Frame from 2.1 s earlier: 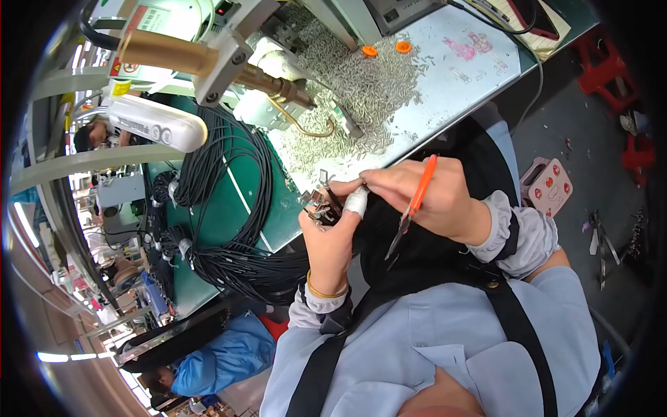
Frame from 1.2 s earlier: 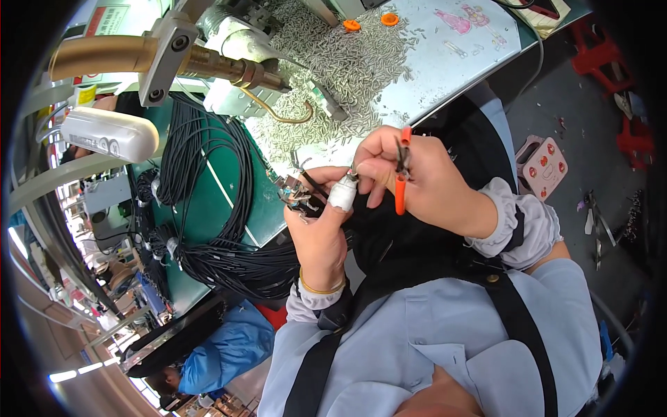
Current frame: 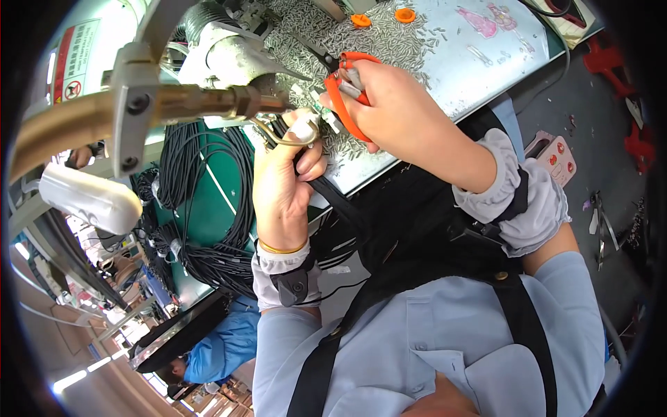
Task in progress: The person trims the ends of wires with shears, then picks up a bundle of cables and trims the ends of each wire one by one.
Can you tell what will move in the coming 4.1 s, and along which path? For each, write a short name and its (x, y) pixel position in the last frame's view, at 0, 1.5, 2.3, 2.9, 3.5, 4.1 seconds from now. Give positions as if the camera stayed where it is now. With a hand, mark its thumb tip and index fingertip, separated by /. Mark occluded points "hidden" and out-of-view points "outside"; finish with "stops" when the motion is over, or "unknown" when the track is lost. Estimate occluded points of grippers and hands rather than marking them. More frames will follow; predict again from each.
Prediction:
orange-handled shears: (340, 81) (379, 146) (403, 223) (408, 184) (389, 205) (340, 80)
bunch of black cables with metal connectors: (287, 141) (329, 217) (305, 212) (309, 228) (301, 218) (280, 138)
left hand: (301, 123)/(302, 119) (358, 203)/(351, 178) (347, 210)/(342, 196) (351, 211)/(339, 196) (335, 201)/(329, 187) (298, 122)/(296, 121)
right hand: (333, 95)/(353, 98) (364, 152)/(386, 147) (376, 208)/(340, 195) (370, 199)/(367, 190) (374, 217)/(397, 208) (331, 96)/(350, 101)

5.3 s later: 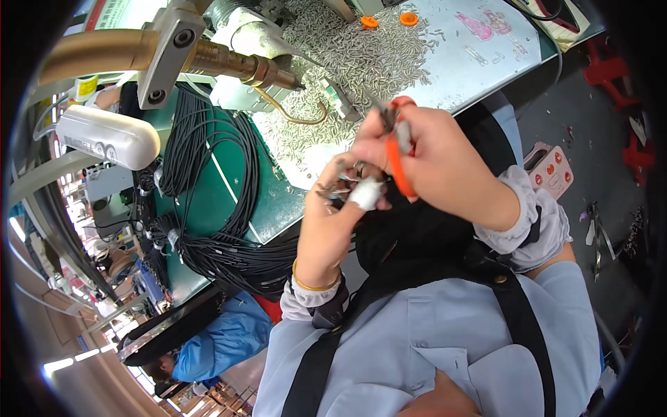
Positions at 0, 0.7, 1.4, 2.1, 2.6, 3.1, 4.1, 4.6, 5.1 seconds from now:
orange-handled shears: (394, 138) (397, 162) (398, 178) (410, 187) (410, 157) (350, 75) (395, 161) (404, 132) (409, 209)
bunch of black cables with metal connectors: (339, 188) (321, 192) (333, 209) (312, 195) (299, 150) (290, 128) (331, 182) (319, 193) (322, 186)
left hand: (366, 186)/(373, 169) (357, 186)/(346, 171) (361, 191)/(349, 177) (353, 190)/(348, 174) (331, 140)/(331, 132) (306, 112)/(309, 107) (351, 168)/(357, 150) (350, 172)/(342, 160) (358, 188)/(353, 171)
right hand: (371, 148)/(371, 150) (368, 183)/(374, 195) (383, 178)/(375, 168) (383, 188)/(394, 181) (381, 171)/(402, 172) (346, 91)/(352, 92) (385, 124)/(399, 123) (374, 161)/(381, 162) (400, 173)/(384, 161)

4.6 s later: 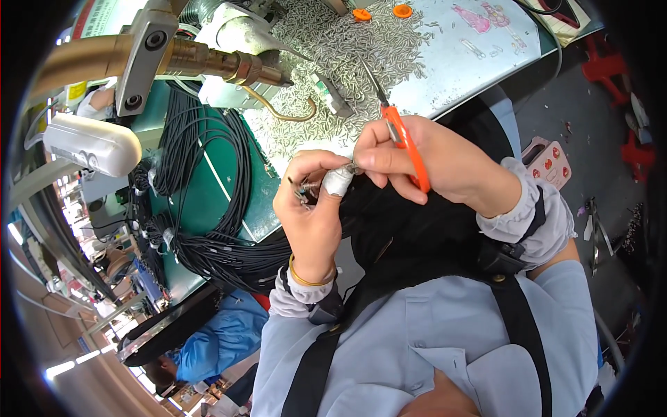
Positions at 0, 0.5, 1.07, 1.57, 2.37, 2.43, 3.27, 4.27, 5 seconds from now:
orange-handled shears: (396, 127) (402, 208) (407, 153) (389, 194) (337, 68) (335, 71) (374, 97) (386, 174) (396, 222)
bunch of black cables with metal connectors: (308, 192) (312, 184) (309, 202) (306, 207) (280, 123) (279, 123) (286, 155) (315, 196) (314, 208)
left hand: (340, 170)/(332, 158) (349, 186)/(344, 169) (348, 189)/(334, 168) (349, 194)/(335, 174) (298, 104)/(299, 106) (298, 106)/(299, 108) (313, 142)/(315, 123) (341, 185)/(335, 176) (343, 205)/(323, 177)
right hand: (365, 159)/(373, 159) (392, 171)/(375, 158) (374, 170)/(370, 170) (381, 206)/(401, 195) (338, 87)/(349, 90) (338, 88)/(349, 91) (356, 99)/(365, 101) (365, 183)/(371, 188) (382, 189)/(359, 178)

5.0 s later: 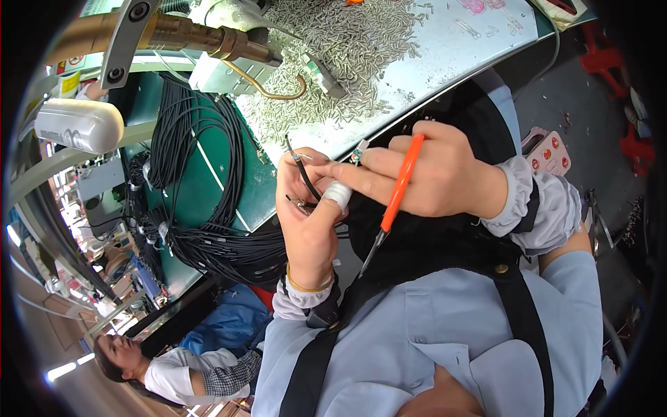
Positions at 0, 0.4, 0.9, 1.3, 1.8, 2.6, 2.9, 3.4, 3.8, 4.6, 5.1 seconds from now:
orange-handled shears: (394, 204) (412, 159) (404, 162) (393, 174) (390, 106) (333, 50) (339, 54) (368, 101) (385, 117) (403, 190) (399, 176)
bunch of black cables with metal connectors: (308, 191) (311, 201) (317, 201) (301, 196) (281, 128) (273, 107) (271, 106) (335, 170) (300, 173) (305, 184) (320, 200)
left hand: (339, 187)/(317, 160) (346, 187)/(325, 171) (346, 180)/(329, 164) (336, 181)/(323, 163) (307, 111)/(305, 101) (293, 95)/(289, 93) (292, 98)/(295, 94) (362, 164)/(368, 149) (336, 158)/(326, 146) (340, 179)/(340, 157) (352, 175)/(338, 158)
right hand: (379, 171)/(354, 159) (372, 168)/(366, 156) (369, 161)/(365, 156) (370, 189)/(390, 176) (358, 116)/(380, 132) (325, 66)/(333, 68) (328, 69)/(339, 74) (344, 106)/(361, 111) (347, 132)/(364, 152) (376, 161)/(359, 155) (371, 159)/(366, 151)

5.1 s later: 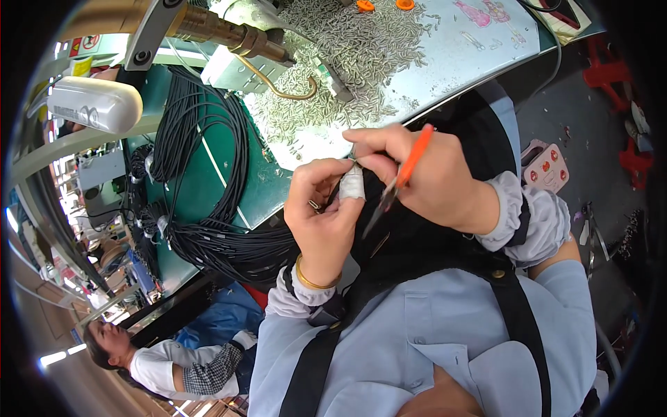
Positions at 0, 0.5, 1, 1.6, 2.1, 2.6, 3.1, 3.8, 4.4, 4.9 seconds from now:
orange-handled shears: (400, 179) (396, 169) (398, 116) (338, 59) (346, 61) (355, 139) (385, 126) (404, 186) (419, 148) (410, 159)
bunch of black cables with metal connectors: (322, 200) (304, 200) (287, 129) (285, 120) (277, 121) (336, 169) (324, 179) (349, 177) (336, 182) (339, 183)
left hand: (354, 177)/(342, 159) (340, 174)/(330, 158) (317, 110)/(314, 98) (298, 97)/(298, 97) (299, 98)/(301, 95) (360, 154)/(348, 127) (347, 163)/(338, 153) (343, 172)/(349, 147) (348, 177)/(318, 149) (359, 178)/(347, 155)
right hand: (374, 162)/(369, 154) (372, 182)/(388, 171) (364, 127)/(379, 148) (335, 73)/(348, 77) (334, 75)/(352, 79) (353, 137)/(367, 130) (354, 141)/(373, 175) (389, 157)/(362, 144) (374, 159)/(369, 152) (377, 155)/(377, 152)

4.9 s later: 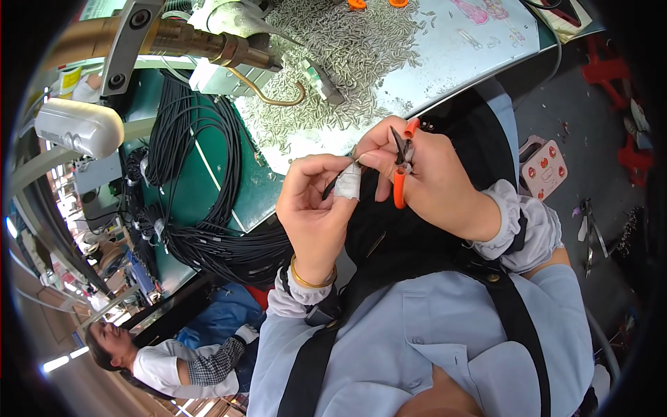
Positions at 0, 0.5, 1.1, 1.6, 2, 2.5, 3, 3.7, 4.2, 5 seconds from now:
orange-handled shears: (403, 163) (394, 195) (416, 171) (386, 171) (331, 54) (328, 58) (357, 76) (454, 125) (455, 123) (338, 225)
bunch of black cables with metal connectors: (332, 186) (334, 190) (334, 180) (330, 159) (292, 115) (291, 120) (300, 152) (313, 240) stops
looped bundle of black cables: (230, 144) (230, 144) (230, 144) (230, 144) (230, 144) (230, 144) (230, 144) (230, 120) (218, 120) (185, 295)
left hand: (352, 183)/(339, 160) (352, 185)/(343, 162) (346, 182)/(334, 161) (329, 146)/(324, 131) (292, 94)/(289, 91) (292, 101)/(292, 99) (292, 133)/(296, 110) (206, 103)/(212, 101) (200, 81)/(206, 78) (160, 299)/(153, 294)
right hand: (370, 159)/(370, 156) (369, 167)/(372, 154) (375, 184)/(387, 170) (366, 188)/(383, 178) (328, 71)/(342, 75) (320, 74)/(334, 77) (330, 91)/(344, 95) (416, 114)/(423, 129) (418, 120)/(424, 133) (313, 244)/(306, 235)

